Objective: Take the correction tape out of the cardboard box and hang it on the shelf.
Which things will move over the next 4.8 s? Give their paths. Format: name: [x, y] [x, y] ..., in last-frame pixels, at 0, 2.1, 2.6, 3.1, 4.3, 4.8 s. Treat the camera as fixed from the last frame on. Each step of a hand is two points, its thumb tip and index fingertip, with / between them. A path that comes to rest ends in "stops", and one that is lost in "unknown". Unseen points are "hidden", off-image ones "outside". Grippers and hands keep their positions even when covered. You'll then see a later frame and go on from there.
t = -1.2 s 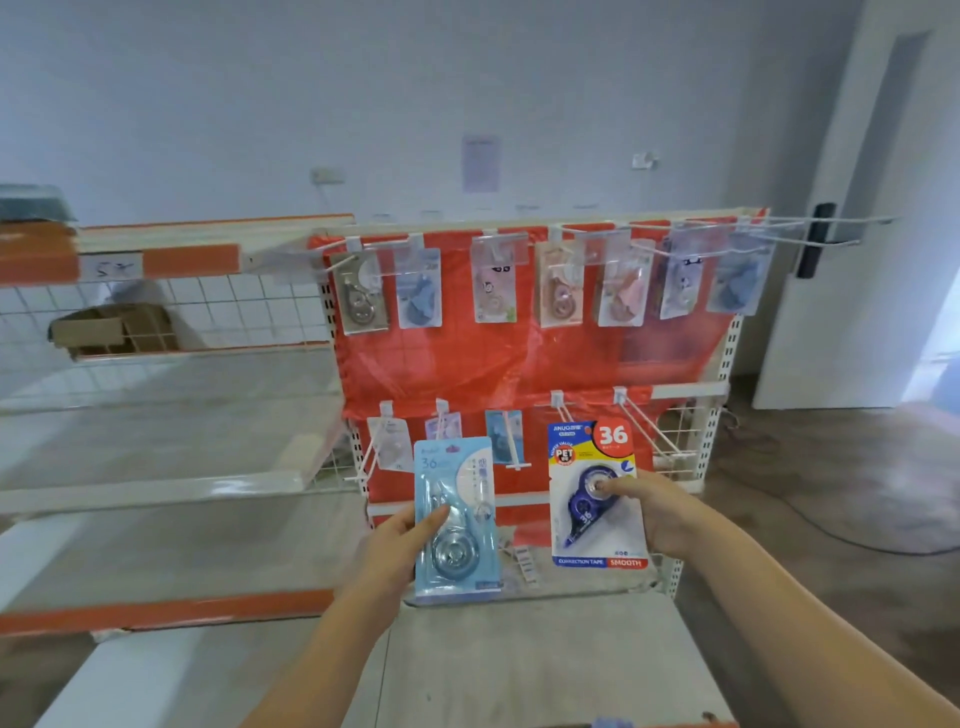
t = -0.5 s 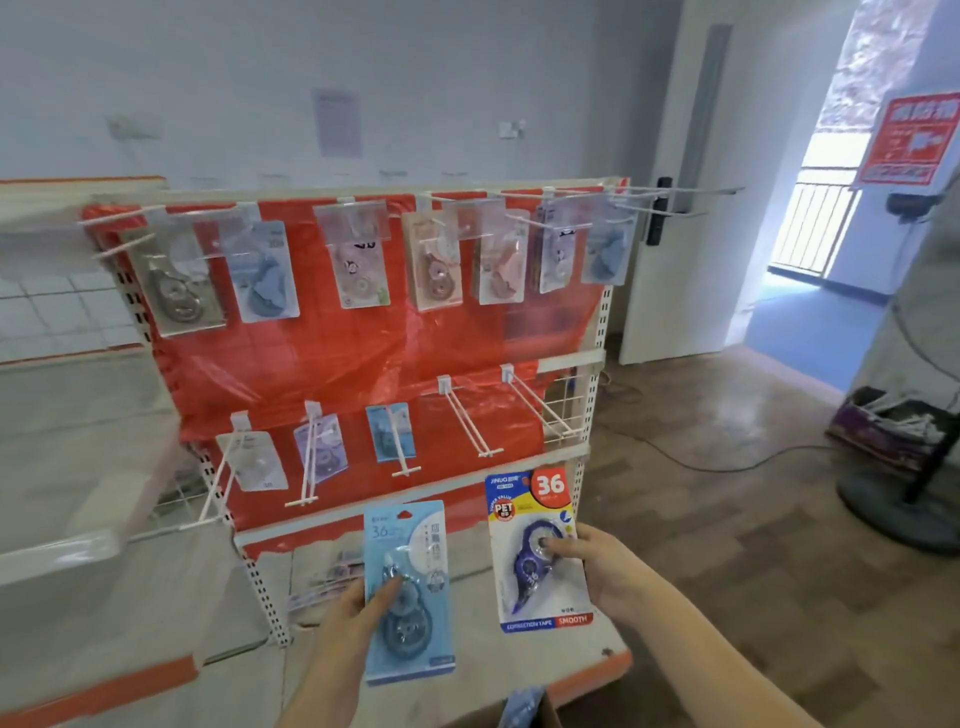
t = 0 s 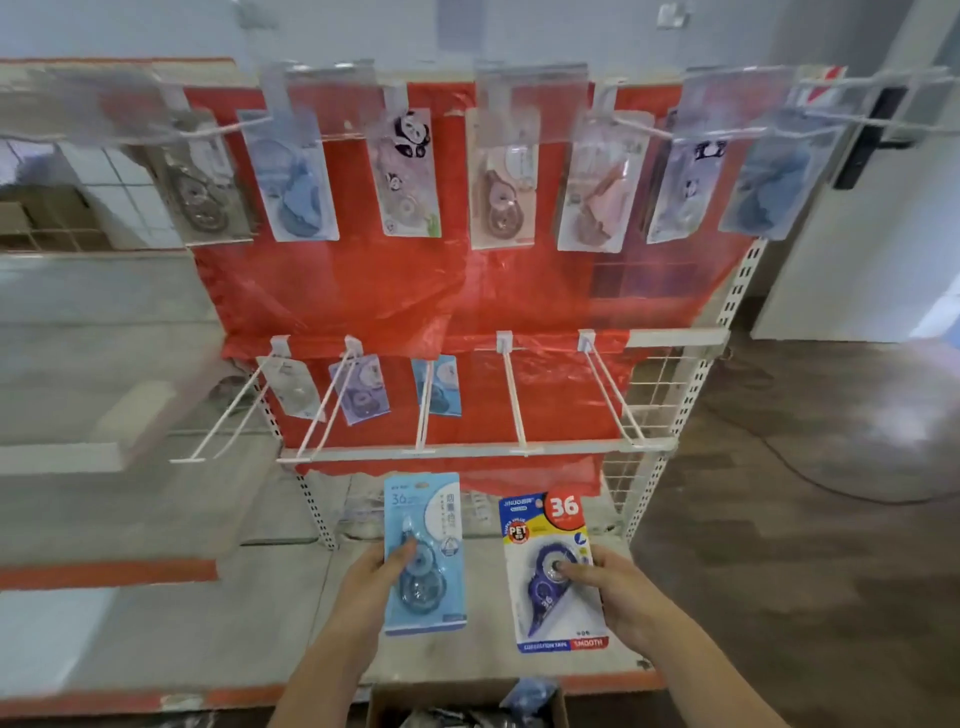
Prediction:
light blue correction tape pack: [423, 552] hidden hidden [429, 413] stops
red, white and navy correction tape pack: [552, 572] hidden hidden [502, 387] stops
purple panda correction tape pack: hidden hidden hidden [400, 723] outside outside
gray correction tape pack: hidden hidden hidden [496, 697] outside outside

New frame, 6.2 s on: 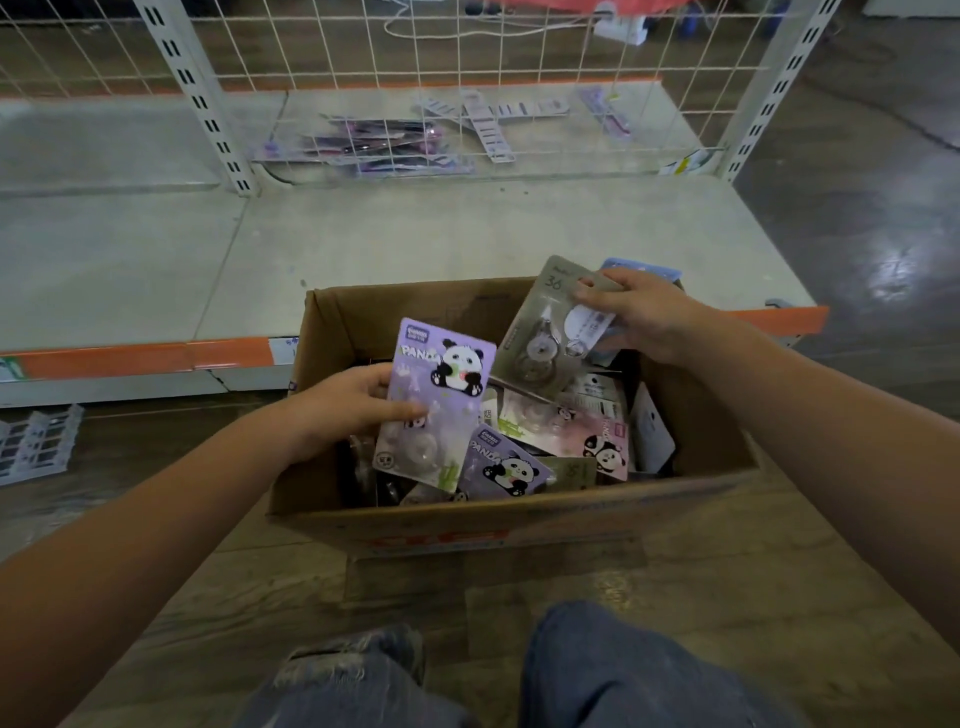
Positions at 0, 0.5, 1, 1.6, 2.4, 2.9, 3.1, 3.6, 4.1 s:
purple panda correction tape pack: [434, 405] [431, 396] [414, 342] hidden hidden hidden hidden hidden hidden
gray correction tape pack: [555, 329] [529, 363] [536, 314] hidden hidden hidden hidden hidden hidden
left hand: [426, 410]/[439, 388] [429, 388]/[440, 370] [416, 377]/[419, 356] unknown
right hand: [570, 294]/[569, 291] [517, 361]/[523, 353] [529, 362]/[531, 345] unknown

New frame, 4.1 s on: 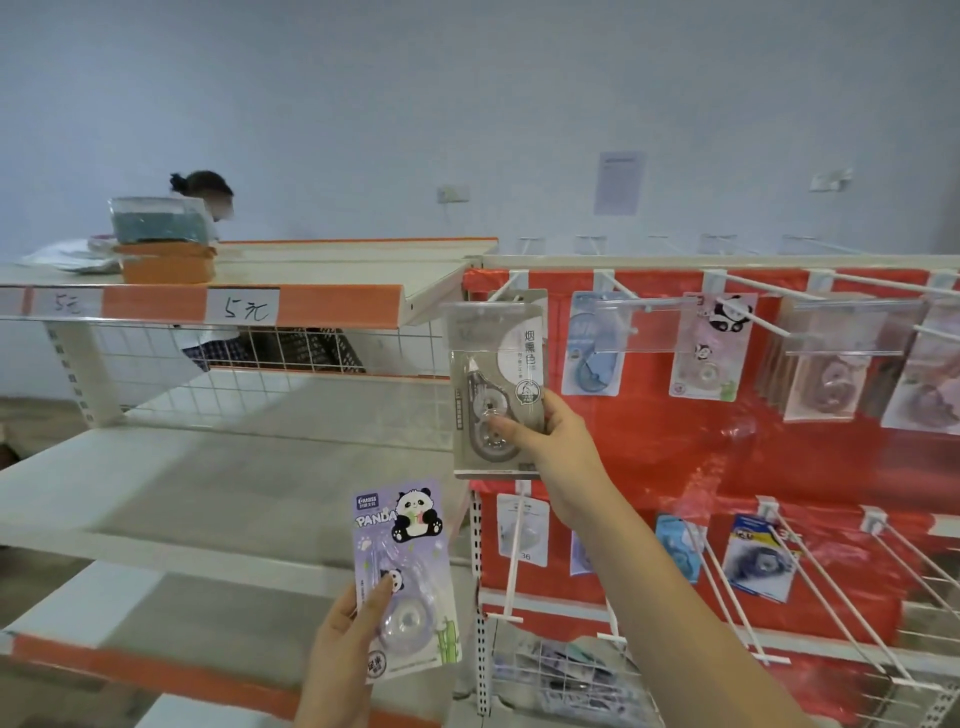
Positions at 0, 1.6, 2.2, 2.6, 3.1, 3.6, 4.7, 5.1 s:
purple panda correction tape pack: [405, 579] [443, 562] [735, 654] outside outside outside outside outside
gray correction tape pack: [499, 387] [519, 345] stops
left hand: [417, 592]/[403, 562] [428, 561]/[416, 572] [625, 614]/[593, 590] [956, 687]/[825, 616] outside outside outside outside
right hand: [484, 424]/[496, 392] [509, 386]/[524, 398] [806, 513]/[797, 502] outside outside outside outside outside

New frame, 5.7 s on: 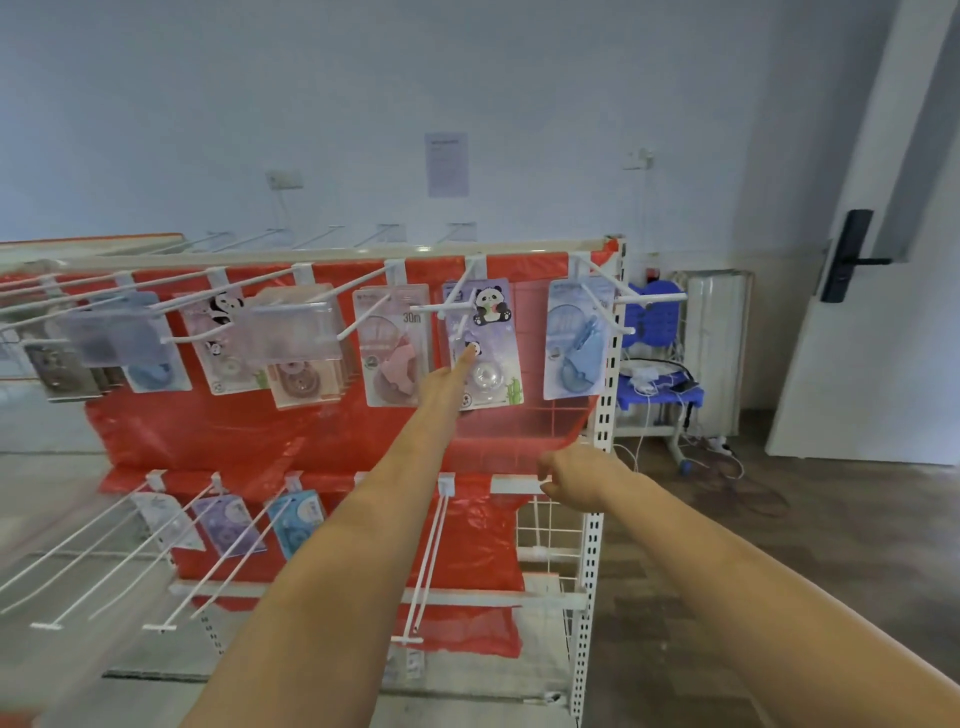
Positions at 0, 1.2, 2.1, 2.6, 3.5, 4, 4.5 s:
purple panda correction tape pack: [485, 344] [347, 384] hidden hidden hidden hidden hidden
left hand: [475, 347]/[465, 371] [133, 712]/[153, 685] outside outside outside outside outside
right hand: [541, 480]/[540, 470] [246, 682]/[271, 656] outside outside outside outside outside

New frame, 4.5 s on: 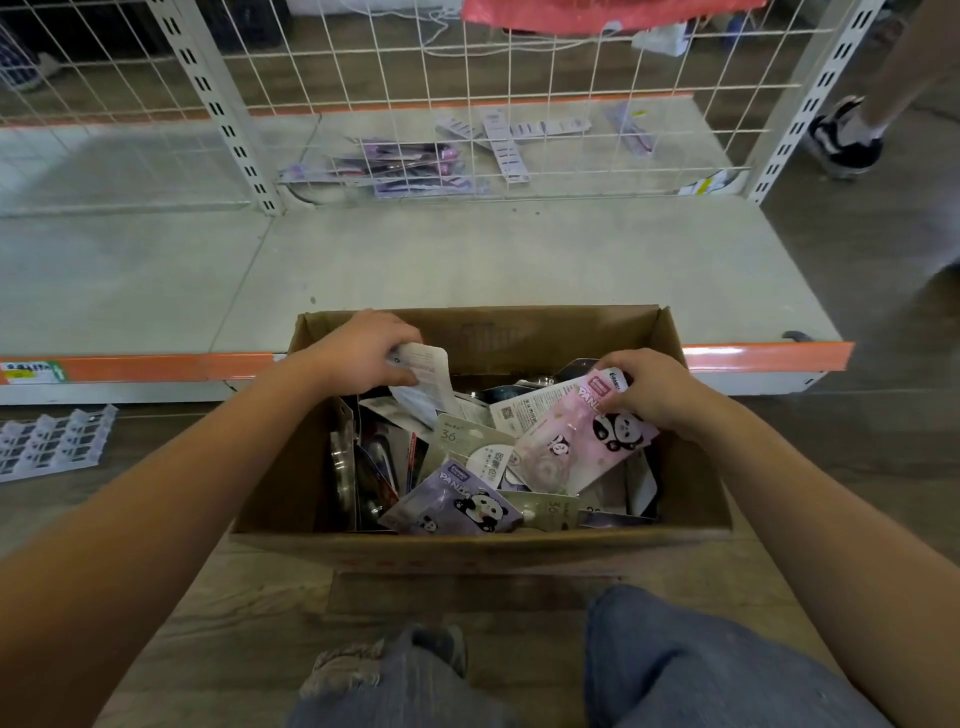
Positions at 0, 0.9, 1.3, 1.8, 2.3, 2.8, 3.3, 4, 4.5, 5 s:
pink panda correction tape pack: [582, 432] [577, 418] [579, 416] [571, 413] [567, 410] [588, 379] [653, 215] hidden hidden hidden
white correction tape pack: [426, 383] [486, 379] [511, 389] [484, 374] [483, 373] [461, 337] [456, 277] hidden hidden hidden
left hand: [419, 376]/[423, 359] [468, 379]/[468, 356] [493, 410]/[494, 397] [480, 403]/[480, 392] [484, 398]/[483, 389] [467, 360]/[473, 349] [464, 291]/[469, 292] unknown
right hand: [596, 401]/[587, 375] [570, 376]/[550, 351] [605, 373]/[593, 325] [578, 401]/[625, 379] [567, 396]/[573, 405] [593, 362]/[609, 386] [663, 250]/[657, 263] unknown

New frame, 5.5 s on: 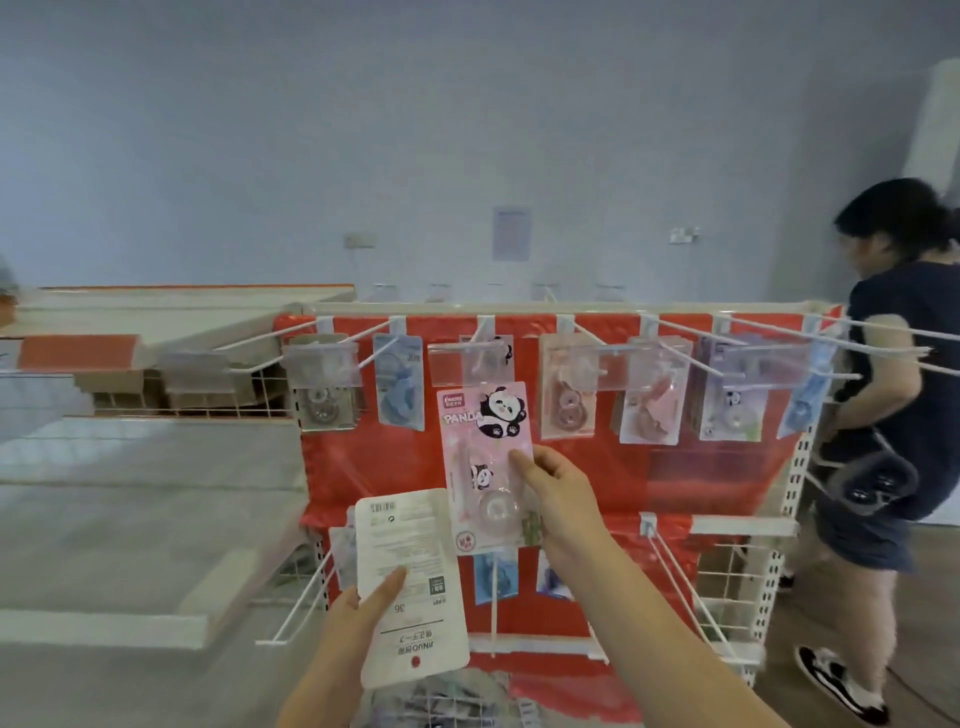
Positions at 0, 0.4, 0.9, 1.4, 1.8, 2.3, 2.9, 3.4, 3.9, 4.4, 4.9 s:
pink panda correction tape pack: [489, 467] [467, 428] [466, 395] [471, 378] stops
white correction tape pack: [411, 587] [403, 555] [380, 539] [387, 534] [409, 538] [445, 543] [466, 527] [464, 516] [463, 525] [456, 558] [421, 520]
left hand: [412, 581]/[417, 574] [404, 545]/[409, 532] [388, 534]/[390, 522] [387, 525]/[396, 519] [408, 523]/[412, 521] [445, 557]/[445, 541] [485, 561]/[476, 524] [447, 554]/[455, 541] [429, 541]/[434, 536] [441, 518]/[439, 521] [336, 505]/[339, 501]
right hand: [507, 453]/[502, 451] [495, 424]/[490, 422] [497, 391]/[495, 392] [489, 395]/[501, 402] [417, 476]/[419, 475] [450, 484]/[467, 472] [469, 499]/[469, 485] [465, 488]/[463, 468] [483, 498]/[497, 456] [446, 578]/[456, 556] [411, 518]/[430, 505]

